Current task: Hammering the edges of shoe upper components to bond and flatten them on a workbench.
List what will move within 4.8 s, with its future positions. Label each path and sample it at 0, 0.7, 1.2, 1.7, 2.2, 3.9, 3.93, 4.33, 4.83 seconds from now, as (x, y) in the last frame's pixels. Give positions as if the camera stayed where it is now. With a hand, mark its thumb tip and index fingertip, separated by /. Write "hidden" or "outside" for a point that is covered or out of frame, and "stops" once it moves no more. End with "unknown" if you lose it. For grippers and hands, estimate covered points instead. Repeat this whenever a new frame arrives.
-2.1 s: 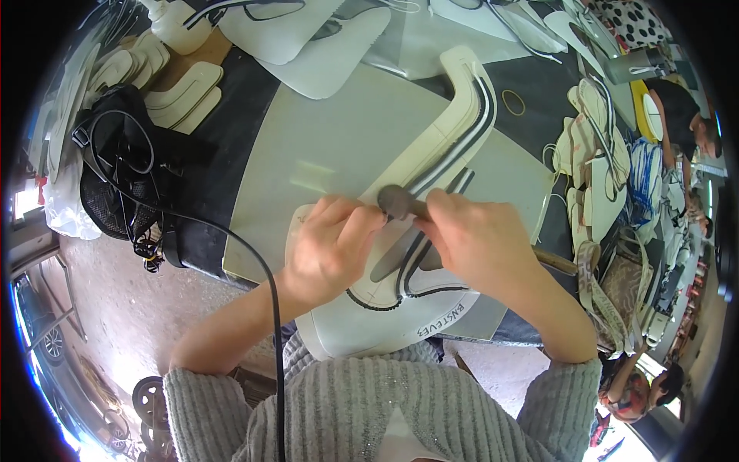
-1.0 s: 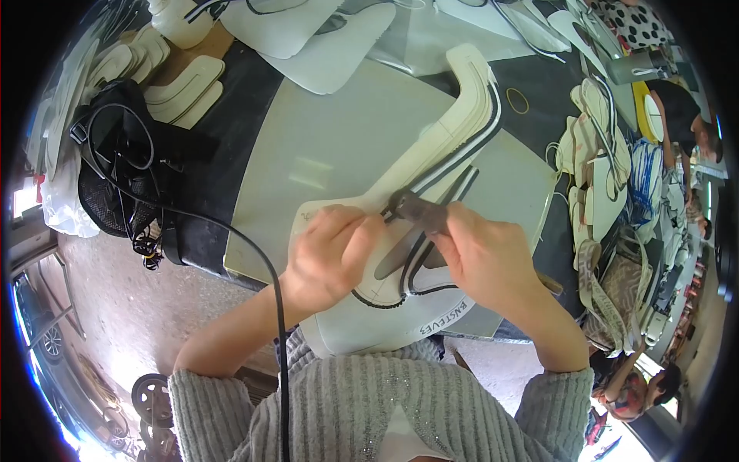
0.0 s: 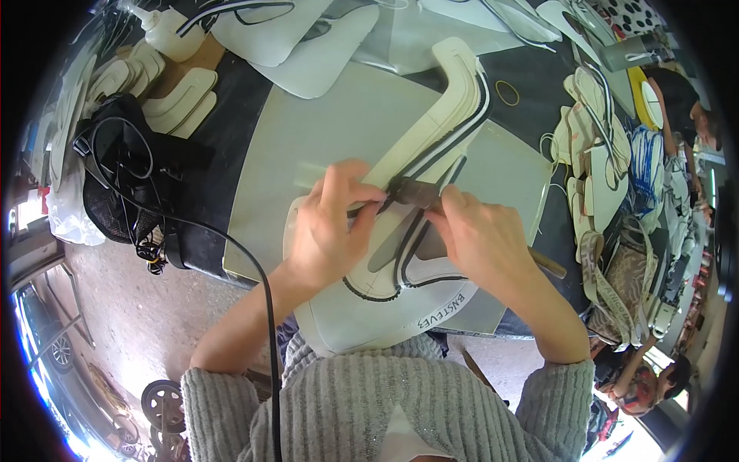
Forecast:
wooden-handled hammer: (436, 202) (427, 201) (424, 210) (419, 213) (422, 213) (398, 229) (400, 227) (415, 214) (416, 205)
left hand: (367, 202)/(362, 175) (363, 214)/(366, 200) (355, 217)/(358, 201) (356, 233)/(366, 210) (347, 244)/(361, 217) (341, 233)/(345, 219) (340, 233)/(343, 219) (328, 232)/(326, 217) (347, 213)/(345, 192)
right hand: (431, 213)/(454, 216) (429, 211)/(449, 213) (422, 219)/(447, 221) (414, 224)/(442, 225) (417, 221)/(444, 223) (394, 246)/(422, 240) (395, 243)/(423, 238) (403, 229)/(433, 231) (407, 217)/(436, 223)

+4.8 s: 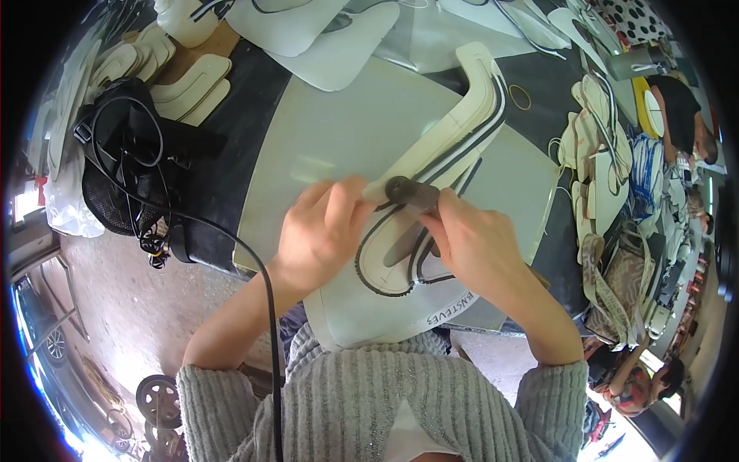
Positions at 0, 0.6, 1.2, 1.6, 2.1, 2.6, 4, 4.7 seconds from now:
wooden-handled hammer: (433, 203) (431, 204) (429, 204) (432, 206) (432, 206) (417, 223) (410, 231) (390, 221)
left hand: (363, 209)/(365, 187) (369, 211)/(372, 189) (362, 207)/(368, 184) (352, 225)/(363, 203) (351, 228)/(361, 197) (351, 225)/(358, 211) (335, 225)/(340, 212) (329, 233)/(332, 217)
right hand: (424, 215)/(451, 222) (421, 217)/(449, 222) (421, 216)/(448, 222) (422, 216)/(448, 222) (422, 218)/(450, 224) (419, 245)/(440, 241) (399, 235)/(428, 238) (390, 233)/(415, 231)

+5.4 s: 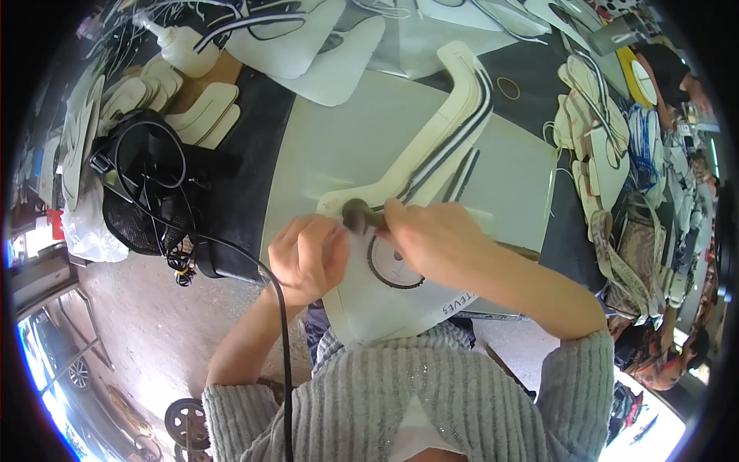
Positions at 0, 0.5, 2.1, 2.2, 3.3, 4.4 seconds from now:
wooden-handled hammer: (379, 221) (500, 221) (597, 187) (597, 184) (511, 221) (513, 177)
cream template board with lettering: (387, 237) (376, 238) (413, 212) (414, 201) (441, 218) (441, 218)
white shoe upper with striped trim: (373, 301) (397, 285) hidden hidden hidden hidden
white shoe upper with striped trim: (611, 164) (611, 164) (613, 167) (611, 166) (471, 240) (413, 208)
left hand: (337, 235)/(331, 227) (425, 281)/(429, 260) (422, 242)/(424, 179) (424, 232)/(423, 170) (464, 221)/(454, 162) (378, 174)/(374, 154)
right hand: (387, 223)/(411, 218) (472, 241)/(498, 224) (593, 158)/(605, 164) (595, 158)/(607, 162) (493, 242)/(501, 202) (485, 159)/(503, 135)

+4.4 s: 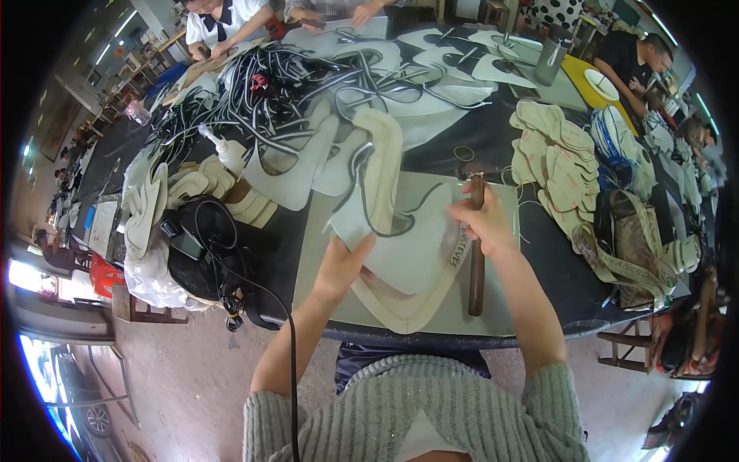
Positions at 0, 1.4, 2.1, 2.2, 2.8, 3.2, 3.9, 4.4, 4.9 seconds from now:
wooden-handled hammer: (477, 219) (473, 236) (472, 235) (472, 234) (471, 236) (470, 234) (466, 230) (491, 236) (478, 253)
cream template board with lettering: (395, 228) (395, 228) (395, 228) (395, 228) (395, 228) (395, 228) (393, 257) stops
white shoe upper with striped trim: (402, 259) (404, 283) (402, 283) (402, 281) (404, 280) (399, 279) (399, 279) (400, 273) (410, 268)
left hand: (372, 237)/(371, 226) (361, 272)/(340, 224) (361, 272)/(341, 224) (362, 273)/(341, 224) (364, 275)/(340, 225) (423, 314)/(426, 280) (417, 288)/(432, 263) (423, 288)/(439, 266) (437, 261)/(441, 219)
right hand: (449, 211)/(464, 190) (448, 250)/(458, 228) (449, 253)/(458, 231) (451, 253)/(459, 232) (454, 253)/(460, 233) (451, 249)/(461, 232) (444, 258)/(469, 233) (484, 242)/(495, 245) (473, 259)/(488, 261)

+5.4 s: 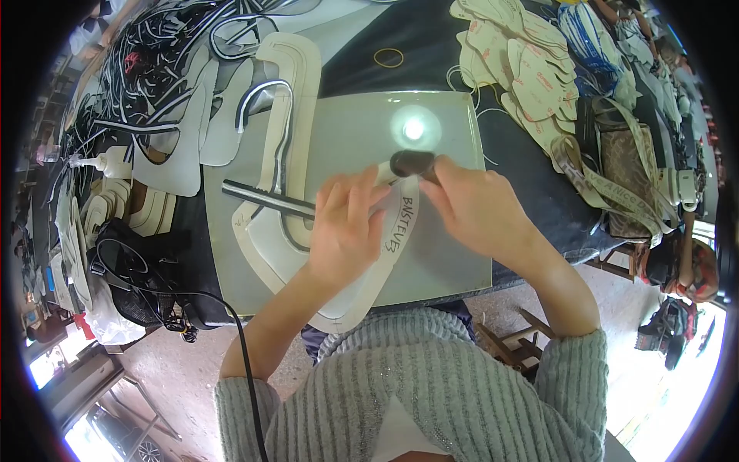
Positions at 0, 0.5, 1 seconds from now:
left hand: (376, 211)/(375, 168) (371, 212)/(357, 169) (370, 216)/(375, 179)

